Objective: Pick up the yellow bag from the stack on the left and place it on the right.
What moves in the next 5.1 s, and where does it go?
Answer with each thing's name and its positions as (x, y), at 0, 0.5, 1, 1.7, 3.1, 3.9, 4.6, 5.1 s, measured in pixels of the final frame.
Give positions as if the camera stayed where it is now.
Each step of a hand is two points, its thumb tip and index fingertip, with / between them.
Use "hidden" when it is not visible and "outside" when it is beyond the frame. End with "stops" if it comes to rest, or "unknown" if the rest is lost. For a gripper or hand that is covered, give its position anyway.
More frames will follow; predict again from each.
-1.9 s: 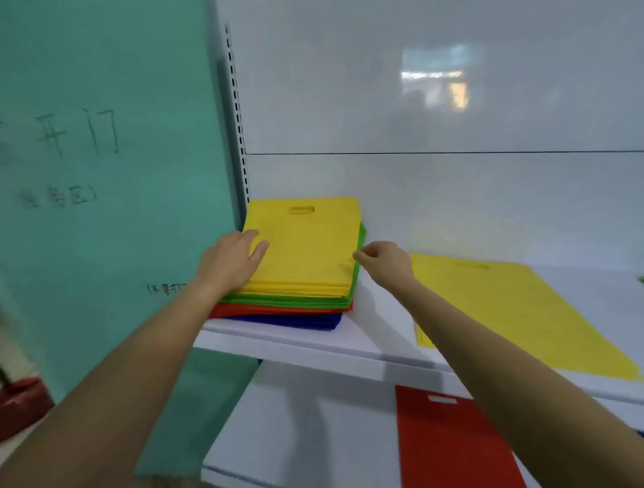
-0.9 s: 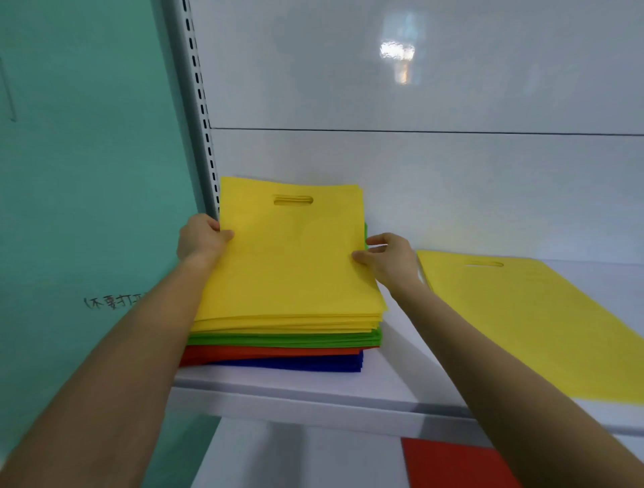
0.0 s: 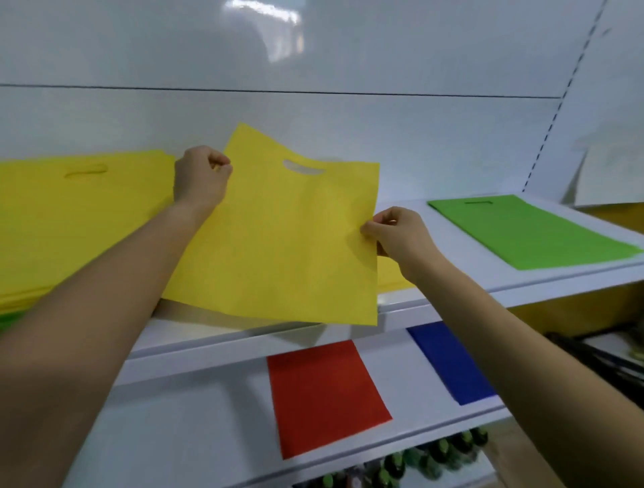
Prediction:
yellow non-woven bag: (287, 239) (337, 246) (324, 247) (324, 247) (324, 247) (324, 247) hidden hidden
yellow non-woven bag: (65, 221) (65, 221) (65, 221) (65, 221) (151, 217) (424, 287) (344, 231) (295, 249)
left hand: (227, 160)/(226, 157) (278, 213)/(269, 198) (247, 204)/(241, 200) outside (82, 180)/(80, 174) (323, 223)/(320, 215) (272, 209)/(269, 193) (266, 224)/(263, 214)
right hand: (363, 228)/(372, 227) (409, 218)/(402, 206) (355, 206)/(347, 199) (43, 235)/(37, 233) (248, 234)/(256, 227) (538, 297)/(549, 280) (410, 223)/(403, 206) (391, 228)/(387, 213)

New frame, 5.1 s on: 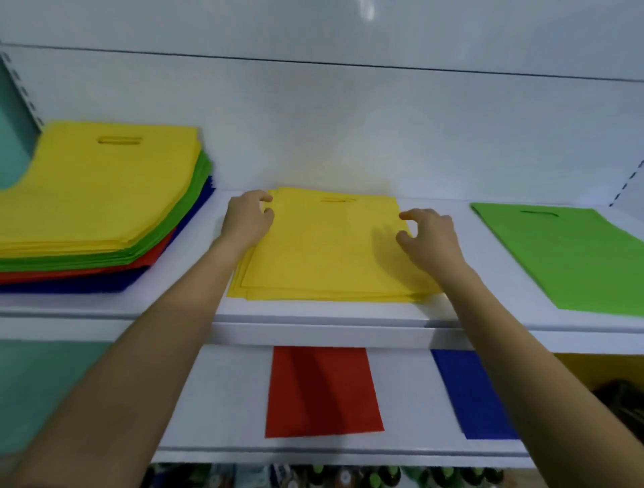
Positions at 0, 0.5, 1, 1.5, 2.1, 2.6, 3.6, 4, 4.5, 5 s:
yellow non-woven bag: (96, 186) (96, 186) (96, 186) (96, 186) (99, 192) (95, 195) (117, 359) (288, 448) (374, 309) (330, 232)
left hand: (267, 206)/(268, 196) (146, 256)/(140, 233) outside outside (17, 177)/(27, 177) (37, 175)/(30, 181) (80, 206)/(116, 194) (226, 294)/(269, 255) (289, 238)/(309, 210) (260, 204)/(265, 185)
right hand: (402, 230)/(403, 212) (224, 283)/(206, 259) outside outside (144, 193)/(174, 187) (140, 190)/(165, 177) outside/(194, 430) outside (510, 376)/(519, 320) (422, 228)/(413, 211)

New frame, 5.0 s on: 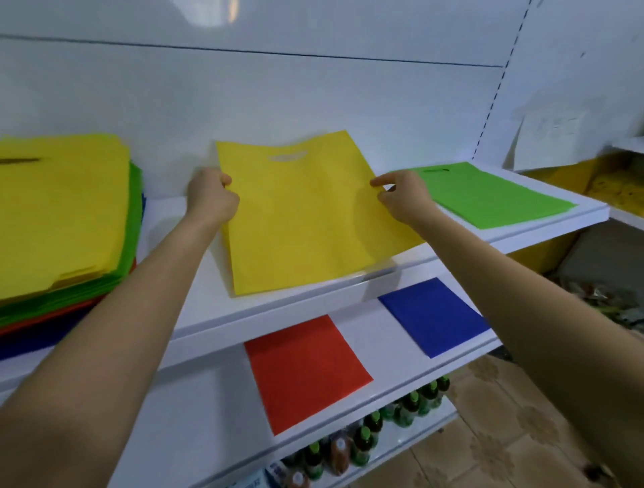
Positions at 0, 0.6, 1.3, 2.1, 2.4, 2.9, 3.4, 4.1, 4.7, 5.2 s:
yellow non-woven bag: (304, 211) (303, 227) (313, 221) stops
yellow non-woven bag: (50, 211) (50, 211) (50, 211) (50, 211) outside (13, 232) (20, 229) (25, 242) (357, 366) (474, 321)
left hand: (228, 198)/(225, 179) (233, 220)/(234, 214) (142, 167)/(133, 153) outside outside outside outside outside (276, 263)/(294, 225) (388, 255)/(405, 222)
right hand: (384, 190)/(371, 179) (370, 208)/(358, 199) (250, 210)/(232, 199) (9, 215)/outside (50, 204)/(59, 193) (71, 232)/(118, 200) (91, 207)/(108, 171) (104, 224)/(102, 207) (481, 462)/(495, 392) (606, 388)/(595, 350)

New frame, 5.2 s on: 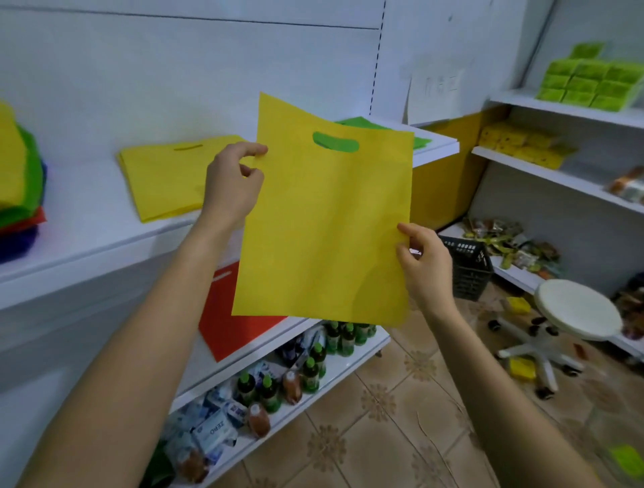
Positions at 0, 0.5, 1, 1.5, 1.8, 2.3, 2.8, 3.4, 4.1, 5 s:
yellow non-woven bag: (327, 216) (257, 161) (204, 173) (207, 172) (211, 168) stops
yellow non-woven bag: (8, 161) (8, 161) (8, 161) (8, 161) (8, 161) (8, 161) (8, 161) (8, 161) outside outside
left hand: (251, 171)/(263, 146) (180, 139)/(176, 112) (119, 159)/(119, 146) (130, 167)/(125, 161) (136, 139)/(130, 137) (86, 128)/(79, 123) outside outside outside outside
right hand: (401, 240)/(398, 220) (327, 166)/(319, 142) (267, 157)/(258, 149) (264, 160)/(260, 153) (266, 145)/(260, 141) (189, 179)/(174, 171) (36, 246)/(14, 234) outside outside/(25, 158) outside

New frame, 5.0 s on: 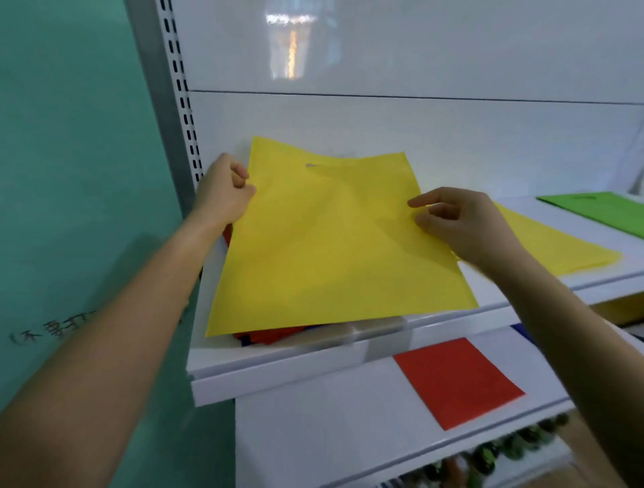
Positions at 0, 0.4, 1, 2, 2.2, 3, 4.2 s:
yellow non-woven bag: (334, 241) (453, 265) outside (502, 234) (492, 238) (512, 237) (512, 237)
left hand: (253, 183)/(246, 174) (377, 181)/(391, 163) (575, 254)/(582, 234) (439, 219)/(431, 203) (429, 230)/(420, 213) (481, 195)/(468, 185) (208, 297)/(214, 283)
right hand: (416, 213)/(405, 203) (556, 281)/(550, 242) outside (559, 231)/(543, 220) (546, 235)/(538, 229) (535, 218)/(520, 212) (401, 341)/(379, 325)

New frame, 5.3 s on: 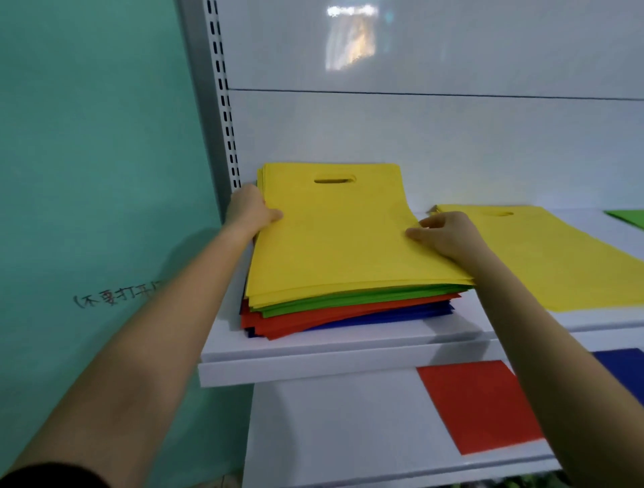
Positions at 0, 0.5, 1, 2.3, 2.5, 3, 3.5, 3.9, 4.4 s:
yellow non-woven bag: (342, 229) (340, 231) (329, 237) outside outside outside (556, 250) (546, 252) (597, 256)
left hand: (280, 214)/(265, 211) (287, 212)/(265, 203) (268, 203)/(260, 203) outside outside (578, 228)/(575, 202) (483, 231)/(472, 211) (474, 237)/(463, 232) (515, 218)/(498, 209)
right hand: (406, 228)/(415, 226) (410, 222)/(414, 220) (397, 219)/(401, 214) outside outside outside outside/(620, 235) (627, 261)/(607, 250) outside/(641, 230)

